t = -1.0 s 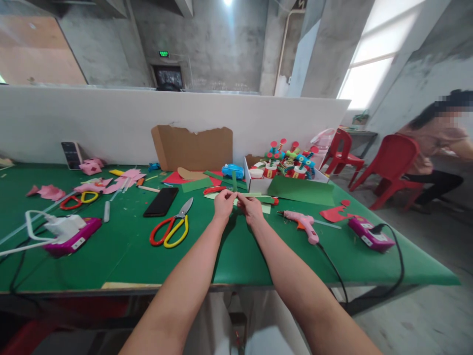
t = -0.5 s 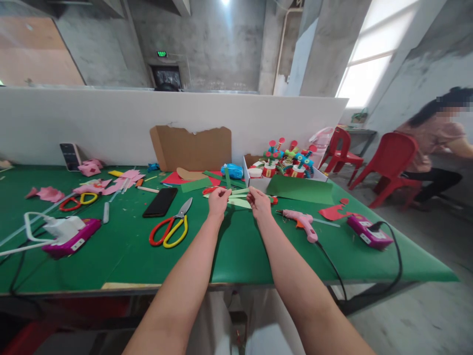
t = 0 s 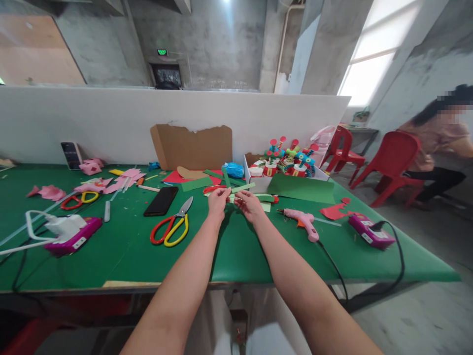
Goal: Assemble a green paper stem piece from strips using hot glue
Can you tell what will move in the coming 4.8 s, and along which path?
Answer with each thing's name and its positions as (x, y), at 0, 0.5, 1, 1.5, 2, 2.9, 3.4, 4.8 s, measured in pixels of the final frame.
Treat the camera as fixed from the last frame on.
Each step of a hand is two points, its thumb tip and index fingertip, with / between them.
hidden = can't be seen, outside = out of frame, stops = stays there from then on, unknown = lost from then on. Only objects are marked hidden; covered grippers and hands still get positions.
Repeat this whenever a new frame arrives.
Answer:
left hand: (232, 185)/(229, 192) (238, 188)/(233, 194) (238, 189)/(233, 197) (236, 190)/(234, 196) (235, 194)/(231, 199) (227, 200)/(228, 202) (228, 199)/(230, 201) (231, 198)/(230, 203)
right hand: (236, 192)/(240, 192) (232, 193)/(236, 196) (232, 195)/(236, 197) (233, 194)/(236, 197) (231, 197)/(235, 200) (227, 202)/(230, 204) (229, 200)/(230, 202) (231, 198)/(233, 201)

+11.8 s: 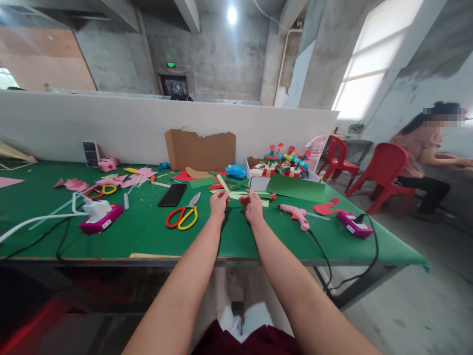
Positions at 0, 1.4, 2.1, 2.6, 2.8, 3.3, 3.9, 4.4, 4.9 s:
green paper strips: (229, 191) (230, 191) (231, 192) (235, 190) stops
left hand: (231, 188)/(227, 193) (233, 188)/(229, 194) (233, 190)/(229, 194) (240, 193)/(234, 197) (240, 195)/(235, 198) (237, 192)/(233, 194) (239, 193)/(236, 195) stops
right hand: (248, 188)/(247, 190) (239, 191)/(238, 197) (237, 194)/(239, 196) (235, 195)/(238, 195) (236, 194)/(238, 196) (234, 196)/(236, 196) (237, 194)/(239, 196) stops

